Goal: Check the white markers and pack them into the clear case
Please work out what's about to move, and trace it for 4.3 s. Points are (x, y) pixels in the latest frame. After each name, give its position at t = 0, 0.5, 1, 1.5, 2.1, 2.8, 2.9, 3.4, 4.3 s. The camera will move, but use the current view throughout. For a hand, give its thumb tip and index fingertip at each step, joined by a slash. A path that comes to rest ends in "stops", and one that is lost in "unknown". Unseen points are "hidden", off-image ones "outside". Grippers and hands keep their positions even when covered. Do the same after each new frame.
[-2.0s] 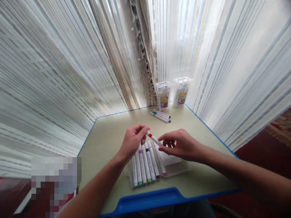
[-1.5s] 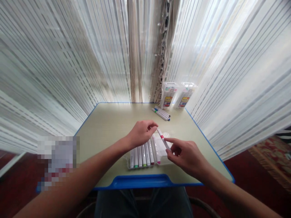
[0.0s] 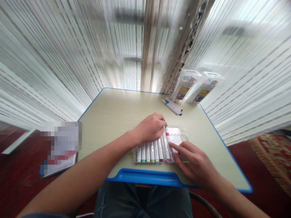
white marker with green band: (173, 108) (173, 108) (173, 108) (173, 108) (173, 108) (163, 106) (162, 107) (161, 111) (165, 112)
left hand: (163, 128)/(167, 128) (164, 128)/(166, 129) (161, 127)/(164, 128) (160, 127)/(164, 129) (153, 119)/(157, 121) (161, 111)/(163, 110) (163, 112)/(165, 111) (169, 117)/(166, 117) (155, 107)/(156, 111)
right hand: (174, 154)/(168, 145) (174, 153)/(169, 145) (176, 154)/(169, 145) (176, 153)/(170, 145) (174, 112)/(174, 113) (168, 116)/(166, 120) (167, 119)/(166, 123) (165, 128)/(165, 129) (177, 115)/(173, 112)

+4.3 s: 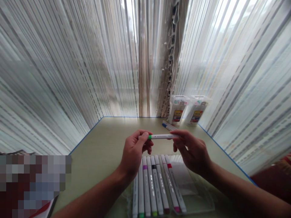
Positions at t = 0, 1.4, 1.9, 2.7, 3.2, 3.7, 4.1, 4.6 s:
left hand: (150, 133)/(152, 137) (146, 139)/(154, 141) (145, 138)/(153, 141) (145, 138)/(149, 141) (141, 136)/(147, 138) (143, 137)/(146, 136) (144, 134)/(145, 134) (144, 134)/(145, 133)
right hand: (175, 140)/(171, 136) (177, 142)/(171, 141) (178, 143)/(173, 138) (173, 145)/(174, 139) (174, 145)/(173, 140) (176, 143)/(175, 139) (177, 141)/(175, 134) (178, 139)/(175, 132)

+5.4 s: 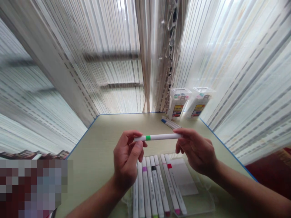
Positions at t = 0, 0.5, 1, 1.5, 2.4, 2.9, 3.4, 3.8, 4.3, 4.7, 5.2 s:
white marker with green band: (158, 137) (158, 136) (158, 136) (159, 136) (159, 137) (159, 137) (160, 138) (158, 139) (156, 140) (154, 140) (158, 148)
left hand: (141, 141)/(142, 137) (140, 140)/(142, 137) (141, 140)/(141, 137) (142, 139)/(142, 136) (142, 138)/(144, 135) (142, 141)/(145, 137) (145, 139)/(147, 138) (144, 137)/(145, 144) (145, 139)/(146, 142) (145, 138)/(145, 137) (160, 156)/(155, 149)
right hand: (180, 141)/(174, 132) (178, 141)/(172, 132) (177, 142)/(173, 133) (178, 141)/(173, 133) (178, 141)/(173, 138) (178, 140)/(173, 140) (180, 138)/(174, 144) (180, 140)/(177, 153) (168, 146)/(166, 143) (168, 148)/(163, 142) (165, 150)/(163, 148)

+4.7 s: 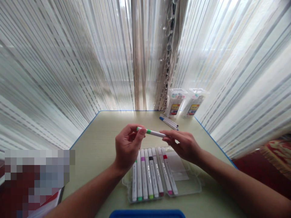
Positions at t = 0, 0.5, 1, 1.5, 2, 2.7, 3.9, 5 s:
white marker with green band: (152, 133) (156, 139) (158, 144) (155, 132) (141, 129) (140, 134) (140, 135) (155, 133)
left hand: (145, 130)/(144, 130) (157, 145)/(154, 138) (162, 151)/(160, 145) (140, 128)/(141, 129) (133, 126)/(133, 126) (135, 128)/(134, 128) (134, 128)/(135, 128) (148, 129)/(145, 124)
right hand: (165, 140)/(161, 135) (162, 143)/(160, 140) (163, 142)/(159, 140) (165, 138)/(163, 133) (165, 139)/(165, 132) (165, 140)/(164, 133) (165, 139)/(164, 133) (164, 142)/(159, 137)

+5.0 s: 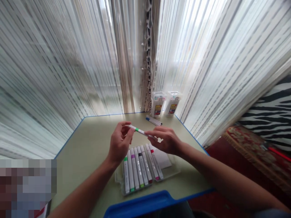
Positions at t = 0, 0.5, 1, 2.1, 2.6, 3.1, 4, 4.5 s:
white marker with green band: (141, 131) (163, 145) (160, 156) (160, 159) stops
left hand: (135, 129)/(132, 125) (150, 142)/(155, 133) (153, 147)/(157, 145) (157, 153)/(157, 155) unknown
right hand: (150, 138)/(145, 135) (172, 155)/(165, 151) (165, 162)/(162, 162) (165, 170)/(157, 163) (165, 174)/(158, 163) (162, 179)/(157, 160) (168, 169)/(162, 158) (162, 119)/(163, 120)

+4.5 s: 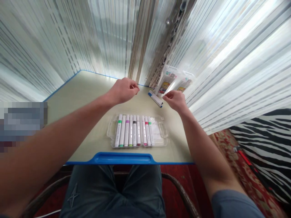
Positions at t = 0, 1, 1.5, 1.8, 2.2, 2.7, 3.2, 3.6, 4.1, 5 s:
white marker with blue cap: (155, 100) (154, 101) (145, 100) (145, 99) (145, 96) stops
left hand: (136, 91)/(138, 93) (132, 99)/(135, 101) (137, 92)/(137, 90) (136, 94)/(136, 93) (132, 92)/(134, 91) (130, 90)/(133, 91) (130, 91)/(132, 92) (136, 93)/(134, 93) (132, 91)/(134, 92) (133, 95)/(134, 92)
right hand: (165, 97)/(165, 99) (158, 108)/(158, 110) (155, 108)/(153, 109) (156, 106)/(154, 105) (156, 102)/(155, 100) (157, 102)/(156, 98) (156, 103)/(155, 99) (156, 103)/(154, 99) (156, 100)/(154, 98) (158, 99)/(155, 98)

